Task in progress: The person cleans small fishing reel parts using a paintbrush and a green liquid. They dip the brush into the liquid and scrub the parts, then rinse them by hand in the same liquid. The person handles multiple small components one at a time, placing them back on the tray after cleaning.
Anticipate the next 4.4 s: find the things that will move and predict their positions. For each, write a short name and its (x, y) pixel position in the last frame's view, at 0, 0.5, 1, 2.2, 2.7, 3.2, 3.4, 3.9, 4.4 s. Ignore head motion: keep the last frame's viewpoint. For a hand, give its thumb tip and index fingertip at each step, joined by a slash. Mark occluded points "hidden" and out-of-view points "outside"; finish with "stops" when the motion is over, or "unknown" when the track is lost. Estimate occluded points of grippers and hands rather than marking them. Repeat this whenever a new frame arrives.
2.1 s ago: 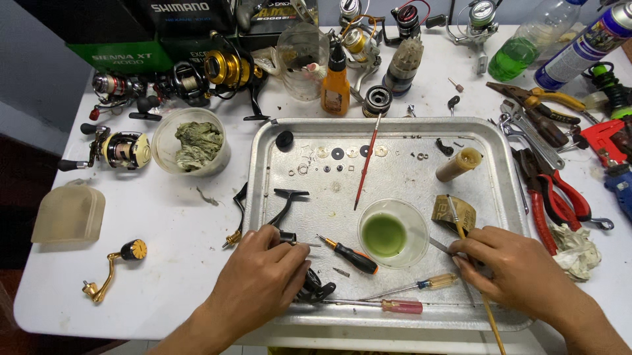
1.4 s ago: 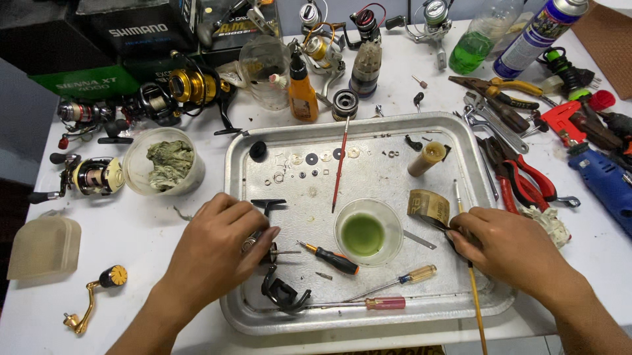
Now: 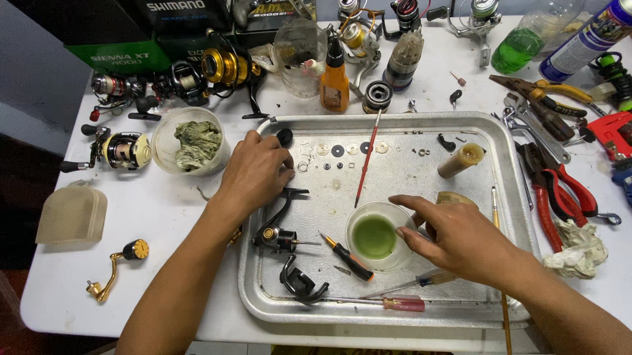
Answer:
left hand: (289, 172)/(286, 169) (284, 170)/(282, 165) (281, 174)/(277, 171) (304, 184)/(304, 182) (379, 235)/(371, 227) (358, 224)/(346, 212) (348, 223)/(345, 199) (334, 217)/(332, 194) (331, 218)/(328, 194)
right hand: (402, 230)/(393, 199) (403, 228)/(393, 199) (403, 229)/(393, 199) (412, 220)/(403, 192) (422, 219)/(418, 189) (502, 169)/(498, 146) (475, 165)/(494, 116) (463, 174)/(478, 154) (481, 144)/(497, 115)

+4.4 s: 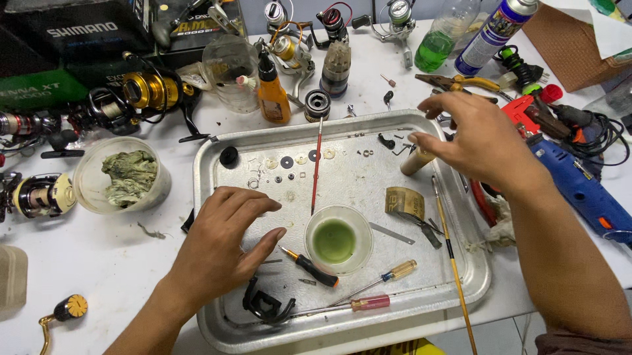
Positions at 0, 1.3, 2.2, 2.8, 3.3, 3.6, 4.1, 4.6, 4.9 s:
left hand: (284, 232)/(277, 208) (277, 233)/(272, 215) (275, 232)/(270, 215) (276, 233)/(269, 214) (280, 232)/(265, 230) (282, 231)/(269, 227) stops
right hand: (412, 139)/(422, 111) (345, 227)/(350, 218) (371, 148)/(378, 150) (351, 222)/(360, 212) (341, 221)/(340, 206) (342, 228)/(341, 227) (329, 233)/(326, 228) (328, 240)/(329, 236) (332, 241)/(333, 239)

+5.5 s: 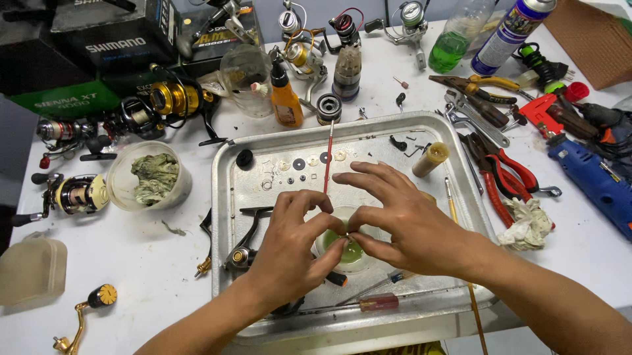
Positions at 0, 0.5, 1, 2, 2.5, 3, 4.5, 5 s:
right hand: (350, 240)/(352, 232) (372, 279)/(351, 253) (380, 283)/(359, 252) (392, 285)/(360, 249) (396, 287)/(363, 248) (399, 291)/(360, 247) (397, 293)/(356, 249) (393, 297)/(353, 248)

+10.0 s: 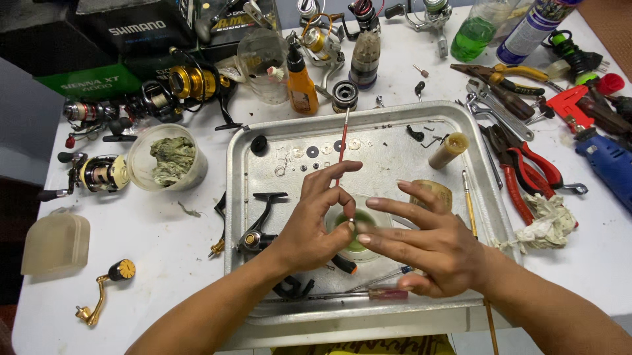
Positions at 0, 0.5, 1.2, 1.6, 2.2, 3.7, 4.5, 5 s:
small metal ball bearing: hidden hidden hidden hidden hidden (358, 208) (341, 215) (343, 219)
left hand: (348, 229)/(348, 220) (346, 230)/(347, 218) (346, 228)/(348, 218) (352, 226)/(354, 217) (333, 192)/(333, 186) (356, 223)/(347, 209) (341, 221)/(340, 212) (341, 224)/(340, 217)
right hand: (405, 289)/(361, 239) (403, 285)/(365, 238) (408, 290)/(369, 237) (381, 250)/(376, 217) (354, 220)/(358, 209) (359, 210)/(362, 204) (377, 248)/(352, 230) (384, 255)/(355, 236)

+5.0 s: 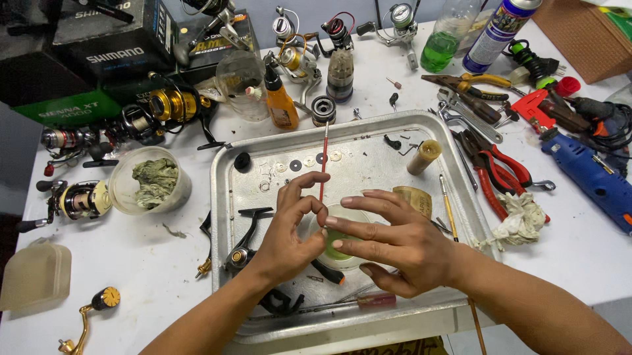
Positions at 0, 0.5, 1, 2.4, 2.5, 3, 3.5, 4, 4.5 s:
right hand: (364, 262)/(334, 245) (365, 268)/(335, 245) (372, 277)/(344, 244) (382, 298)/(343, 244) (374, 298)/(335, 243) (382, 299)/(340, 243) (384, 295)/(344, 243) (378, 300)/(337, 246) (375, 299)/(336, 245)

